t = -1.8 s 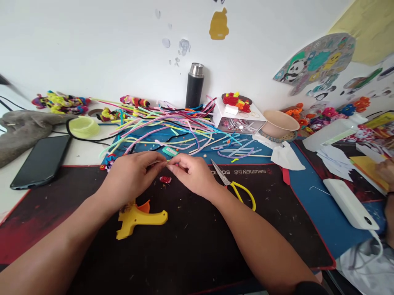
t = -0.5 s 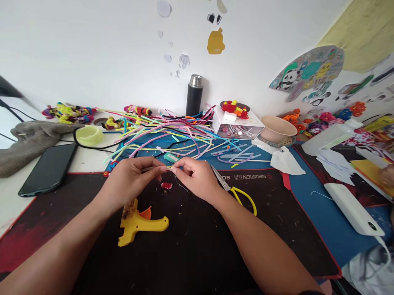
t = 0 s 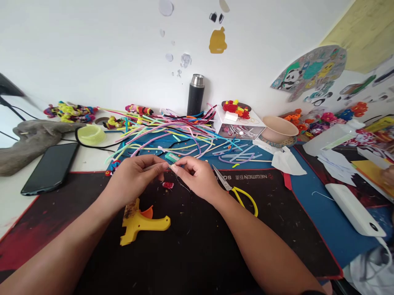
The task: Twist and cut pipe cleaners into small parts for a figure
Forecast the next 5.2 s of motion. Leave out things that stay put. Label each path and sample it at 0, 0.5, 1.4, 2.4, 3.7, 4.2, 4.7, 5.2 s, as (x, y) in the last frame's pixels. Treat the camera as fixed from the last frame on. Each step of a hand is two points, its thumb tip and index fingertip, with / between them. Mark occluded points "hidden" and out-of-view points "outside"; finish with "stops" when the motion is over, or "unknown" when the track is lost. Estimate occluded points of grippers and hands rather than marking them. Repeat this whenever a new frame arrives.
left hand: (172, 164)/(165, 175) (170, 164)/(167, 167) (172, 169)/(168, 178) (172, 171)/(171, 177) unknown

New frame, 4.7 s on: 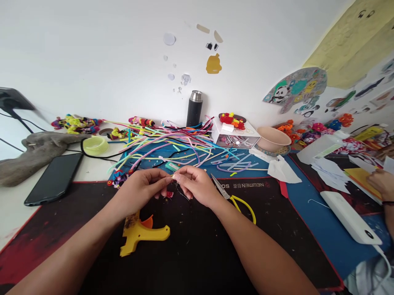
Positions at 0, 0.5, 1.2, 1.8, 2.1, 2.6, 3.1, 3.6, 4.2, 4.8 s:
left hand: (178, 177)/(170, 190) (175, 180)/(169, 189) (172, 173)/(163, 186) (173, 175)/(164, 189) (172, 171)/(163, 187) (174, 174)/(168, 186) (173, 176)/(168, 185) (171, 178)/(168, 183) (176, 174)/(170, 185) (179, 179)/(173, 188)
right hand: (173, 175)/(174, 179) (173, 174)/(177, 180) (195, 153)/(192, 160) (214, 144)/(208, 149) (186, 163)/(183, 163) (176, 173)/(174, 172) (176, 176)/(175, 177) (175, 181)/(173, 183) (177, 173)/(175, 172) (176, 174)/(177, 177)

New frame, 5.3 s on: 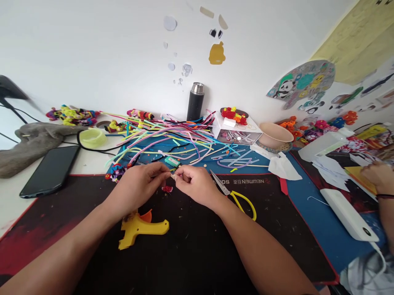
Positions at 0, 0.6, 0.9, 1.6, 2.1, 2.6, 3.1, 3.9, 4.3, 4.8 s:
cream pipe cleaner piece with bead: (173, 175) (174, 170) (174, 169) (168, 165) (169, 164) (172, 165) (175, 172) (173, 165) (174, 171) (172, 178)
left hand: (171, 173)/(169, 179) (177, 170)/(171, 179) (176, 172)/(171, 180) (173, 168)/(166, 175) (176, 167)/(167, 175) (175, 170)/(169, 175) (179, 175)/(175, 181) (176, 168)/(170, 174) (178, 174)/(173, 180) (170, 176)/(170, 181)
right hand: (176, 179)/(176, 183) (175, 168)/(176, 171) (176, 167)/(176, 171) (199, 147)/(197, 154) (214, 141)/(209, 146) (177, 166)/(177, 165) (176, 167)/(177, 170) (176, 169)/(175, 169) (175, 169)/(175, 171) (170, 182)/(171, 187)

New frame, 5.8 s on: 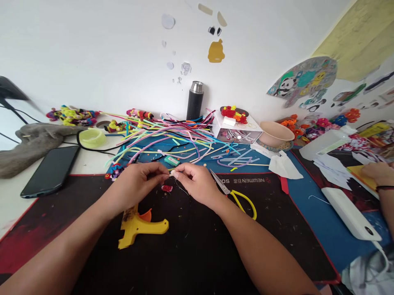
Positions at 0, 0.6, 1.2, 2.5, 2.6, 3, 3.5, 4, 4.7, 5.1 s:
cream pipe cleaner piece with bead: (172, 174) (172, 174) (160, 162) (149, 158) (149, 157) (155, 160) (156, 161) (156, 159) (163, 163) (164, 163)
red lighter: (183, 178) (183, 178) (183, 178) (183, 178) (182, 178) (184, 180) (180, 180) (175, 169) (171, 172) (172, 171)
left hand: (170, 174)/(169, 179) (171, 177)/(169, 183) (164, 165)/(160, 171) (156, 162)/(150, 163) (156, 163)/(152, 163) (161, 168)/(155, 166) (163, 165)/(157, 171) (162, 160)/(156, 169) (171, 170)/(163, 170) (173, 173)/(165, 172)
right hand: (173, 172)/(172, 176) (173, 173)/(170, 175) (176, 163)/(176, 168) (187, 177)/(186, 175) (185, 177)/(186, 176) (182, 180)/(187, 179) (174, 172)/(177, 175) (169, 162)/(170, 164) (167, 167)/(169, 181) (167, 168)/(169, 180)

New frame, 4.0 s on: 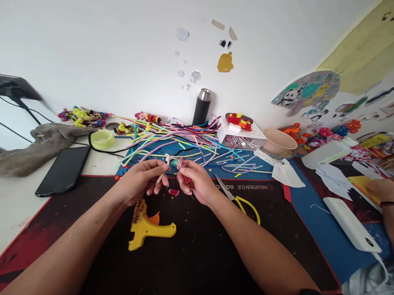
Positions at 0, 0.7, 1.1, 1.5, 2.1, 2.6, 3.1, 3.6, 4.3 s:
cream pipe cleaner piece with bead: (167, 164) (174, 168) (175, 168) (175, 168) (177, 170) (181, 173) stops
left hand: (173, 166)/(166, 173) (183, 176)/(173, 174) (184, 179)/(175, 177) (182, 178)/(174, 176) (182, 177)/(176, 175) (182, 179)/(176, 174) (182, 179)/(176, 174) (183, 180)/(175, 175) (182, 180)/(179, 172)
right hand: (179, 168)/(179, 169) (179, 173)/(178, 185) (179, 173)/(178, 184) (185, 169)/(180, 181) (181, 172)/(181, 183) (179, 173)/(185, 187) (175, 179)/(178, 192) (176, 179)/(181, 191) (178, 178)/(185, 190)

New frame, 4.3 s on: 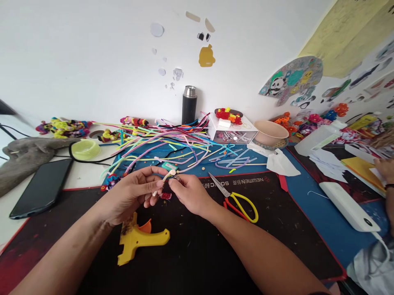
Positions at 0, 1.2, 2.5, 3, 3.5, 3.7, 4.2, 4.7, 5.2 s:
cream pipe cleaner piece with bead: (167, 175) (167, 175) (167, 176) (166, 179) (164, 178) (164, 179) (165, 182) (162, 183) (161, 186)
left hand: (168, 183)/(167, 175) (167, 182)/(163, 176) (168, 182)/(164, 177) (166, 181)/(163, 179) (162, 177)/(159, 177) (162, 179)/(158, 178) (163, 179)/(159, 179) (159, 179)/(155, 179) (158, 180)/(154, 180)
right hand: (168, 181)/(177, 192) (167, 185)/(171, 197) (162, 182)/(168, 196) (166, 177)/(180, 191) (167, 185)/(177, 196) (167, 186)/(176, 196) (166, 187)/(178, 195) (166, 186)/(174, 197) (162, 188)/(170, 199)

